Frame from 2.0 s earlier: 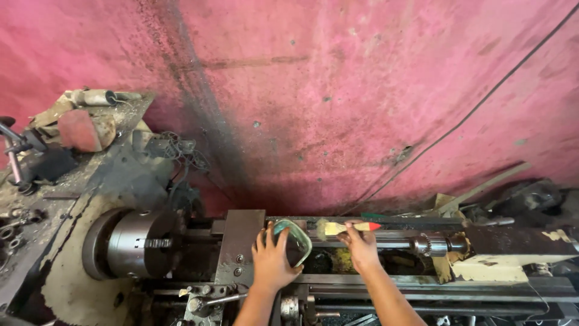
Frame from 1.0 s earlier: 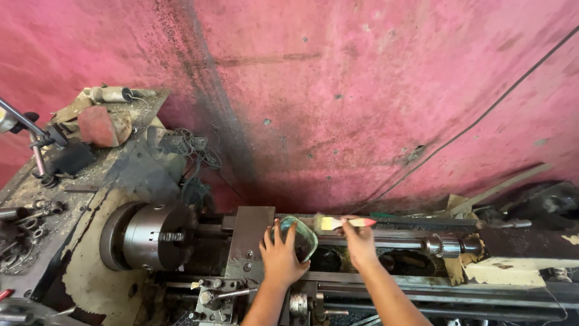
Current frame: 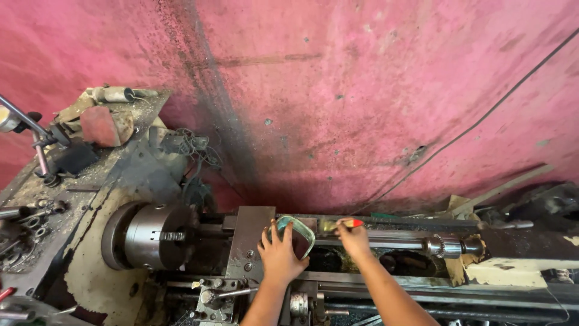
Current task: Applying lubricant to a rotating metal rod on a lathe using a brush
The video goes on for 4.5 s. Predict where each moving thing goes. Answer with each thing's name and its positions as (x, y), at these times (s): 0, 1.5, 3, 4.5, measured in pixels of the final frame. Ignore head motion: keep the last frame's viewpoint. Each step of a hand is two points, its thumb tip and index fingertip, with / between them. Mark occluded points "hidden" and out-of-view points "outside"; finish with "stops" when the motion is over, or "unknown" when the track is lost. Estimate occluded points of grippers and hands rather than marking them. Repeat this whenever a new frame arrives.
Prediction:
small green plastic tub: (295, 237) (306, 245) (324, 248) (313, 237)
paintbrush with red-tipped yellow handle: (340, 225) (393, 225) (385, 229) (372, 229)
left hand: (307, 262)/(289, 224) (314, 271)/(302, 230) (330, 277)/(323, 235) (325, 260)/(307, 226)
right hand: (338, 223)/(337, 222) (392, 224)/(393, 223) (382, 228)/(383, 228) (370, 228)/(369, 227)

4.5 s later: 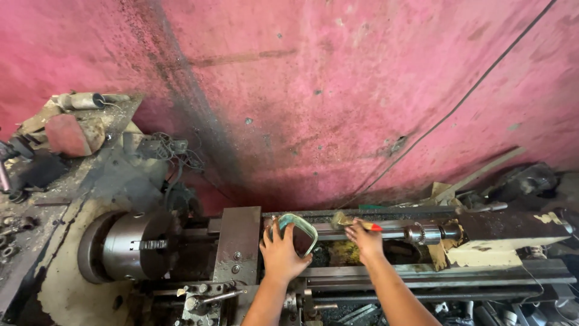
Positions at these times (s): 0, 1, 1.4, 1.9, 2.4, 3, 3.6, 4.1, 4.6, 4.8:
small green plastic tub: (298, 235) (297, 235) (297, 235) (295, 234) (297, 235) (284, 232) (255, 235) (257, 235) (274, 237) (276, 237)
paintbrush with red-tipped yellow handle: (356, 223) (369, 216) (350, 219) (339, 223) (376, 217) (345, 222) (324, 225) (288, 252) (321, 251) (311, 255)
left hand: (310, 257)/(291, 224) (311, 256)/(291, 225) (310, 256)/(291, 224) (309, 255)/(289, 225) (311, 256)/(290, 225) (298, 253)/(276, 222) (273, 251)/(248, 226) (274, 254)/(250, 227) (285, 261)/(268, 229) (290, 260)/(270, 229)
right hand: (354, 222)/(354, 221) (368, 215)/(366, 214) (343, 213)/(349, 220) (335, 221)/(333, 228) (373, 214)/(374, 216) (341, 218)/(342, 223) (324, 219)/(323, 222) (280, 257)/(279, 260) (315, 252)/(317, 254) (304, 261)/(303, 260)

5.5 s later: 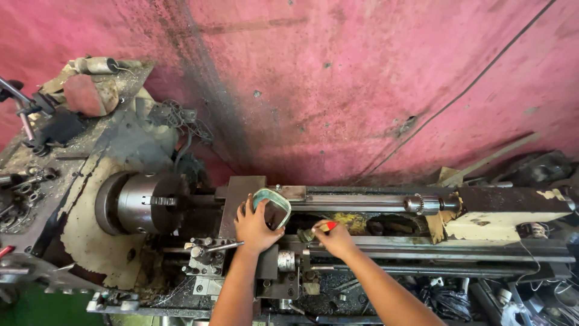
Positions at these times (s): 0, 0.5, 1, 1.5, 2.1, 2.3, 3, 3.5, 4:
small green plastic tub: (271, 209) (273, 212) (272, 213) (275, 212) (282, 210) (287, 212) (287, 215) (298, 216) (307, 218)
paintbrush with red-tipped yellow handle: (319, 229) (332, 230) (342, 233) (344, 237) (340, 240) (358, 238) (413, 235) (366, 240) (365, 244)
left hand: (283, 229)/(266, 202) (285, 232)/(269, 204) (283, 234)/(268, 205) (284, 233)/(271, 203) (291, 234)/(278, 203) (296, 235)/(283, 204) (298, 237)/(284, 205) (305, 241)/(294, 206) (313, 243)/(305, 209)
right hand: (315, 232)/(314, 229) (325, 232)/(327, 230) (337, 233)/(343, 234) (338, 236)/(343, 237) (332, 242)/(334, 241) (351, 239)/(353, 237) (409, 236)/(412, 238) (362, 244)/(360, 241) (362, 249)/(364, 244)

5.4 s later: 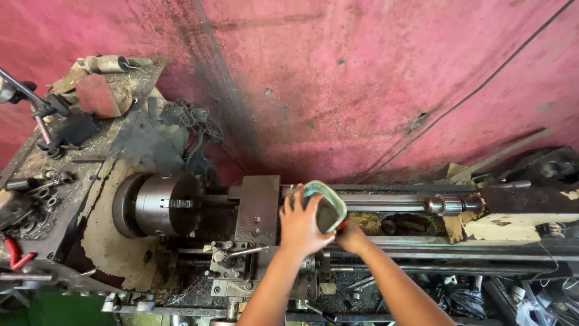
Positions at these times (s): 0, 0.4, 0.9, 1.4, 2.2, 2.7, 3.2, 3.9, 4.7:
small green plastic tub: (324, 206) (347, 207) (334, 206) (323, 209) (313, 210) (330, 216) (333, 219) (332, 216) (326, 215)
paintbrush with red-tipped yellow handle: (341, 226) (354, 229) (371, 231) (397, 241) (413, 248) (409, 247) (387, 254) (421, 243) (385, 241)
left hand: (333, 235)/(320, 197) (353, 237)/(345, 198) (349, 231)/(330, 195) (341, 231)/(318, 197) (324, 232)/(310, 199) (337, 241)/(329, 207) (339, 243)/(332, 210) (339, 242)/(330, 208) (328, 243)/(325, 200)
right hand: (315, 236)/(315, 234) (334, 233)/(334, 232) (364, 236)/(364, 235) (401, 247)/(390, 233) (410, 261)/(408, 247) (407, 256)/(404, 243) (388, 266)/(382, 250) (420, 252)/(415, 240) (369, 234)/(369, 227)

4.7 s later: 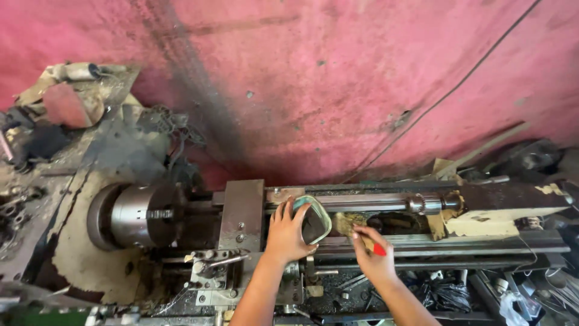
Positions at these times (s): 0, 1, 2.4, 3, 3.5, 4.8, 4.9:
small green plastic tub: (310, 220) (297, 223) (272, 209) (273, 211) (274, 212) (282, 211) (289, 211)
paintbrush with red-tipped yellow handle: (369, 244) (318, 227) (307, 220) (310, 222) (320, 222) (332, 231) (324, 235)
left hand: (313, 248)/(309, 205) (305, 251)/(299, 209) (286, 230)/(265, 198) (286, 231)/(266, 200) (286, 231)/(267, 201) (295, 232)/(275, 202) (303, 233)/(284, 202)
right hand: (353, 238)/(353, 230) (314, 229)/(312, 225) (299, 226)/(299, 222) (305, 227)/(302, 224) (314, 225)/(315, 223) (324, 233)/(323, 231) (318, 238)/(316, 235)

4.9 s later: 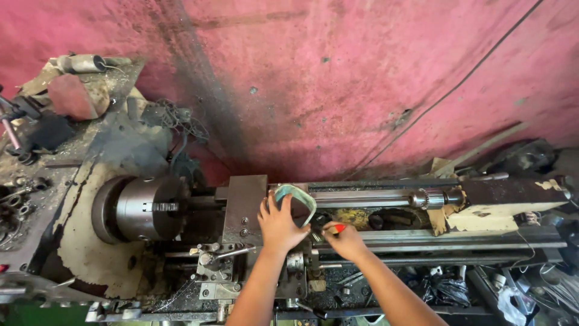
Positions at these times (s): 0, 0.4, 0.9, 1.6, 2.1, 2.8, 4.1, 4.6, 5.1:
small green plastic tub: (295, 206) (313, 210) (329, 207) (327, 207) (317, 207) (335, 211) (312, 208) (302, 207) (288, 206)
paintbrush with red-tipped yellow handle: (328, 231) (360, 229) (367, 231) (364, 234) (415, 228) (425, 232) (393, 235) (346, 235) (331, 221)
left hand: (308, 228)/(290, 197) (323, 232)/(308, 199) (339, 229)/(325, 195) (336, 230)/(323, 195) (327, 230)/(313, 196) (342, 235)/(332, 199) (318, 233)/(311, 196) (312, 230)/(298, 196) (298, 229)/(282, 197)
right hand: (323, 234)/(321, 230) (355, 229)/(353, 226) (361, 232)/(360, 229) (357, 240)/(354, 234) (414, 231)/(414, 227) (425, 233)/(425, 231) (391, 239)/(388, 234) (341, 235)/(340, 235) (323, 219)/(322, 217)

